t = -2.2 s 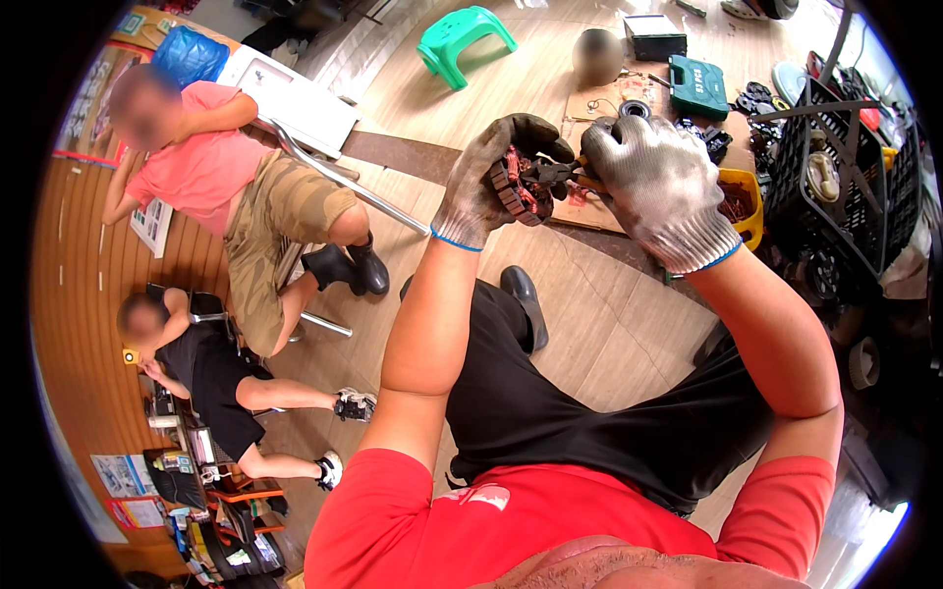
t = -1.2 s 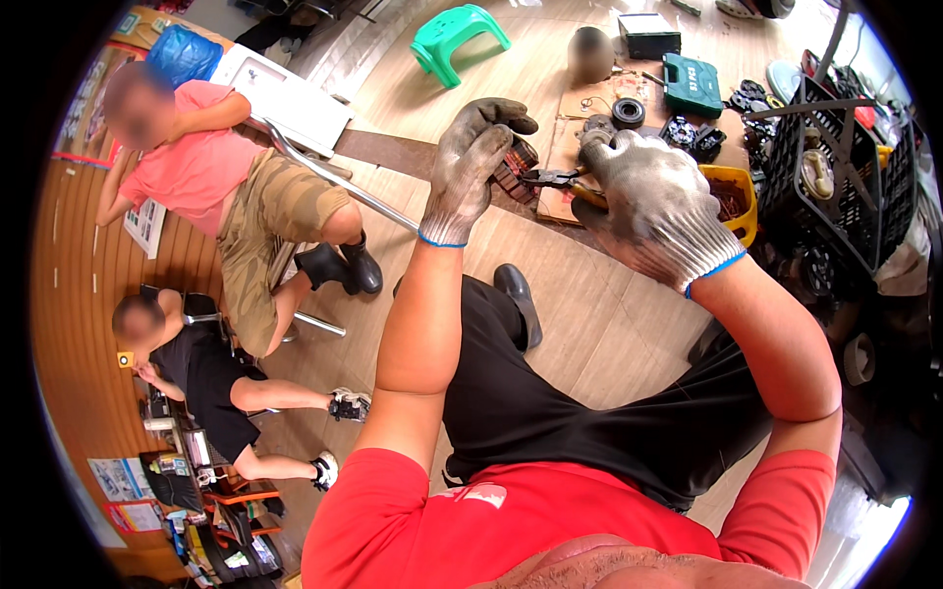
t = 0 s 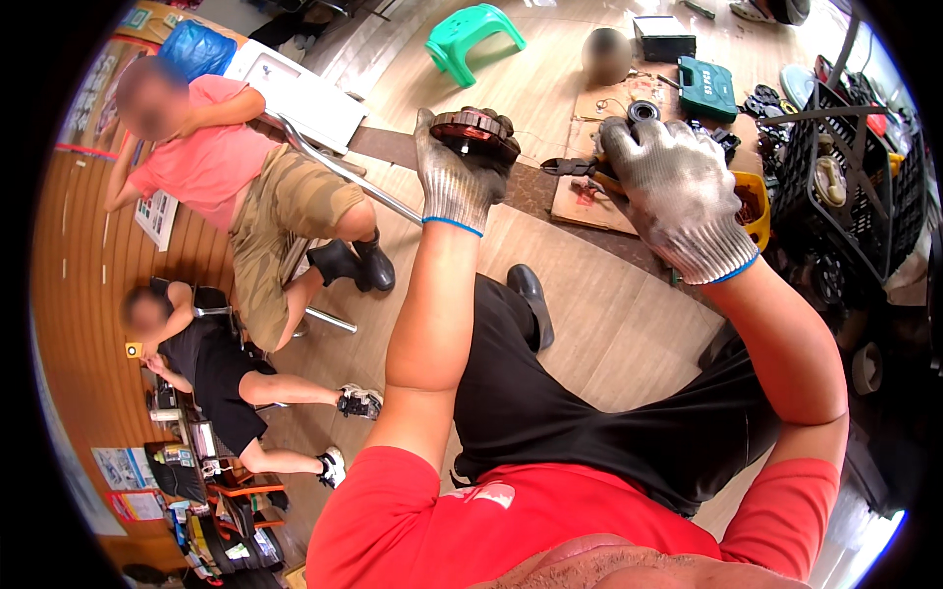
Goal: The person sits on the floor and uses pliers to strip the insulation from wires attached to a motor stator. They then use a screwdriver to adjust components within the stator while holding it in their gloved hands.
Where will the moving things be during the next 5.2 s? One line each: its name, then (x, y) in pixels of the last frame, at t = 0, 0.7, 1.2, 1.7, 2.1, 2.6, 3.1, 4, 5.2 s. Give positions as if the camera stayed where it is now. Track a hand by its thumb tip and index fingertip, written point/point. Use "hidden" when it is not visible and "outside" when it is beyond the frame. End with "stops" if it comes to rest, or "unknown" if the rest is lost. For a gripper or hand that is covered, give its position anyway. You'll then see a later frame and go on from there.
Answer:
copper-wound motor stator: (474, 137) (455, 146) (488, 149) (492, 152) (511, 150) (522, 125) (552, 126) (588, 172) (563, 158)
yellow-handled cutting pliers: (586, 169) (633, 138) (735, 113) hidden hidden hidden hidden hidden hidden
thin copper wire strand: hidden (543, 134) (577, 138) (576, 147) (575, 163) hidden hidden hidden (633, 197)
left hand: (416, 114)/(474, 111) (401, 111)/(453, 108) (445, 107)/(507, 125) (453, 106)/(510, 122) (445, 111)/(497, 107) (465, 85)/(536, 82) (510, 91)/(557, 101) (553, 118)/(596, 131) (513, 119)/(564, 107)
right hand: (625, 167)/(631, 145) (638, 154)/(657, 124) (729, 146)/(730, 140) (759, 268)/(763, 266) (737, 241)/(746, 235) (627, 155)/(636, 150) (810, 80)/(805, 82) (664, 157)/(658, 148) (685, 215)/(686, 189)

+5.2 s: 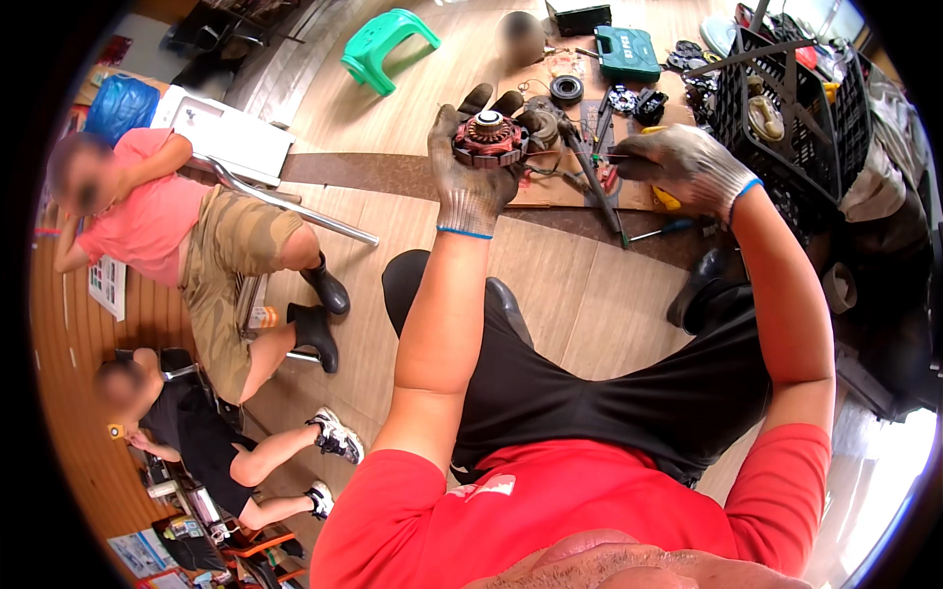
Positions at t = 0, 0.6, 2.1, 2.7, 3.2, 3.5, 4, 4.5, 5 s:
copper-wound motor stator: (489, 140) (547, 145) (441, 134) (515, 136) (459, 138) (456, 135) (494, 137) (515, 146) (530, 197)
thin copper wire strand: (567, 165) hidden hidden hidden hidden hidden hidden (546, 206) (585, 257)
left hand: (433, 111)/(483, 90) (521, 105)/(520, 117) (386, 131)/(427, 128) (463, 114)/(494, 109) (419, 126)/(448, 124) (412, 127)/(445, 126) (449, 116)/(490, 110) (470, 107)/(511, 99) (489, 159)/(534, 152)
right hand: (623, 172)/(620, 147) (585, 116)/(583, 95) (627, 280)/(629, 266) (563, 192)/(531, 176) (565, 290)/(543, 281) (542, 369)/(541, 355) (529, 225)/(530, 247) (568, 248)/(558, 265) (591, 282)/(575, 285)

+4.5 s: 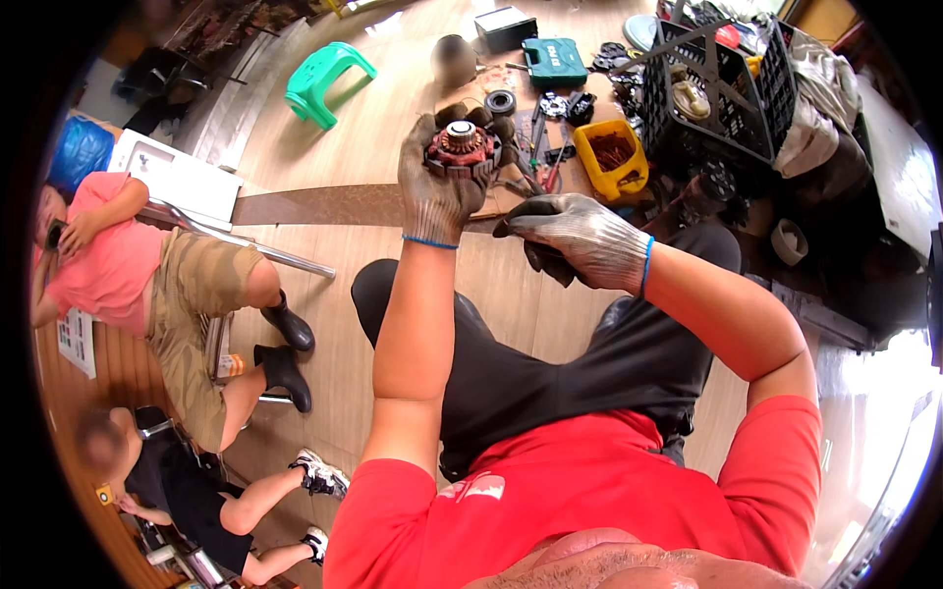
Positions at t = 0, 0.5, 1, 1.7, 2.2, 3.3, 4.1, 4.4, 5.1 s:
copper-wound motor stator: (463, 149) (481, 194) (505, 210) (514, 172) (548, 191) (547, 191) (579, 205) (575, 213) (558, 201)
thin copper wire strand: (497, 196) (539, 238) (563, 243) (621, 276) (632, 299) (591, 260) (630, 302) (625, 237) (604, 271)
left hand: (420, 119)/(456, 107) (440, 165)/(480, 153) (474, 176)/(496, 170) (481, 155)/(514, 145) (512, 159)/(536, 154) (515, 163)/(527, 163) (542, 174)/(568, 173) (542, 177)/(574, 177) (528, 169)/(540, 171)
right hand: (522, 229)/(515, 248) (548, 260)/(533, 266) (578, 274)/(569, 275) (686, 374)/(690, 365) (734, 335)/(742, 311) (607, 315)/(614, 311) (727, 327)/(728, 294) (590, 263)/(579, 264) (621, 323)/(626, 317)

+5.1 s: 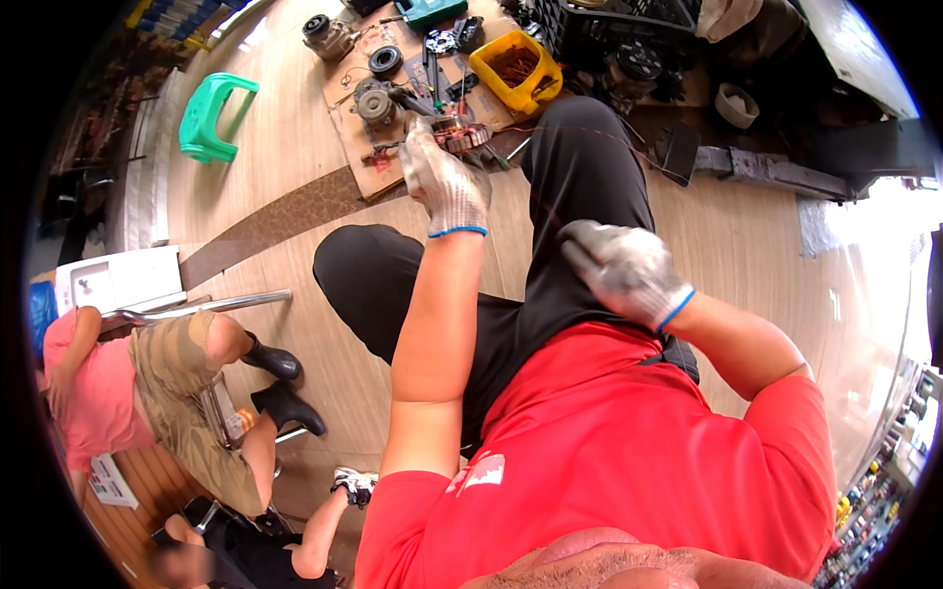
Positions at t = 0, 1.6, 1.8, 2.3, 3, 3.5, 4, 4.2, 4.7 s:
copper-wound motor stator: (460, 138) (456, 135) (472, 135) (469, 137) (486, 146) (465, 134) (467, 137) (491, 142) (503, 148)
thin copper wire strand: (533, 196) (589, 175) (596, 186) (587, 180) (542, 147) (571, 194) (600, 185) (593, 221) (561, 163)
left hand: (414, 119)/(429, 115) (405, 118)/(426, 103) (421, 114)/(444, 105) (421, 118)/(442, 110) (442, 121)/(454, 111) (411, 123)/(433, 110) (421, 120)/(445, 109) (443, 118)/(470, 108) (455, 116)/(487, 110)
right hand: (572, 247)/(575, 237) (728, 262)/(730, 258) (739, 290)/(742, 289) (777, 284)/(784, 276) (560, 170)/(563, 158) (628, 254)/(631, 240) (732, 277)/(732, 267) (717, 320)/(714, 292) (565, 201)/(550, 180)

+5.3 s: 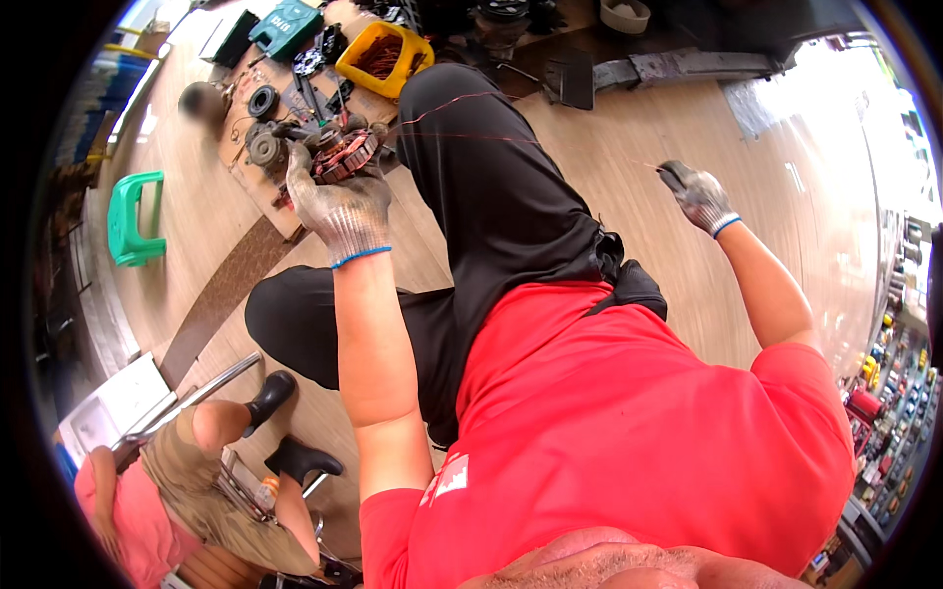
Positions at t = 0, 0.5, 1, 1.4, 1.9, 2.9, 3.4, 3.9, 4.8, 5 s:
copper-wound motor stator: (345, 155) (340, 154) (347, 154) (358, 157) (353, 154) (346, 153) (367, 151) (358, 157) (341, 160) (351, 159)
thin copper wire strand: (508, 141) (520, 160) (501, 132) (429, 144) (444, 185) (499, 155) (478, 154) (427, 151) (459, 155) (492, 150)
left hand: (291, 149)/(312, 132) (289, 150)/(311, 132) (298, 153)/(313, 132) (309, 146)/(329, 127) (304, 152)/(321, 142) (301, 155)/(318, 142) (318, 144)/(333, 129) (309, 146)/(328, 126) (288, 156)/(307, 123) (300, 155)/(316, 129)
right hand: (663, 176)/(664, 170) (700, 226)/(702, 227) (740, 194)/(742, 188) (449, 175)/(458, 149) (506, 217)/(520, 212) (655, 210)/(656, 197) (623, 147)/(612, 115) (473, 164)/(476, 159) (751, 290)/(757, 291) (755, 278)/(764, 274)

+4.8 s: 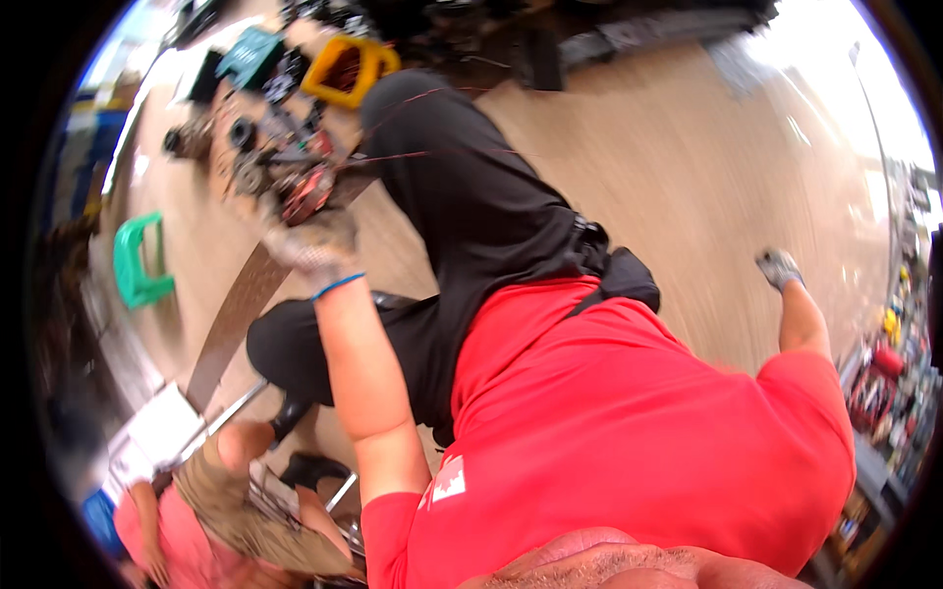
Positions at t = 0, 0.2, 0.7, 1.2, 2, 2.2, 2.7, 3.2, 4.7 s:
copper-wound motor stator: (306, 191) (314, 191) (320, 197) (325, 185) (324, 183) (314, 184) (313, 186) (315, 193) (272, 206)
thin copper wire strand: (442, 153) (449, 157) (392, 169) (373, 216) (396, 164) (436, 170) (427, 182) (377, 146) (462, 220)
left hand: (257, 198)/(268, 163) (266, 196)/(276, 169) (273, 195)/(287, 176) (282, 185)/(290, 175) (273, 182)/(283, 176) (267, 189)/(278, 178) (266, 194)/(279, 170) (262, 196)/(276, 176) (243, 210)/(255, 182)
right hand: (758, 259)/(765, 260) (762, 246)/(770, 240) (431, 198)/(429, 162) (413, 242)/(423, 226) (518, 147)/(512, 118) (580, 197)/(578, 180) (657, 211)/(648, 181) (373, 207)/(362, 204) (844, 337)/(849, 335)

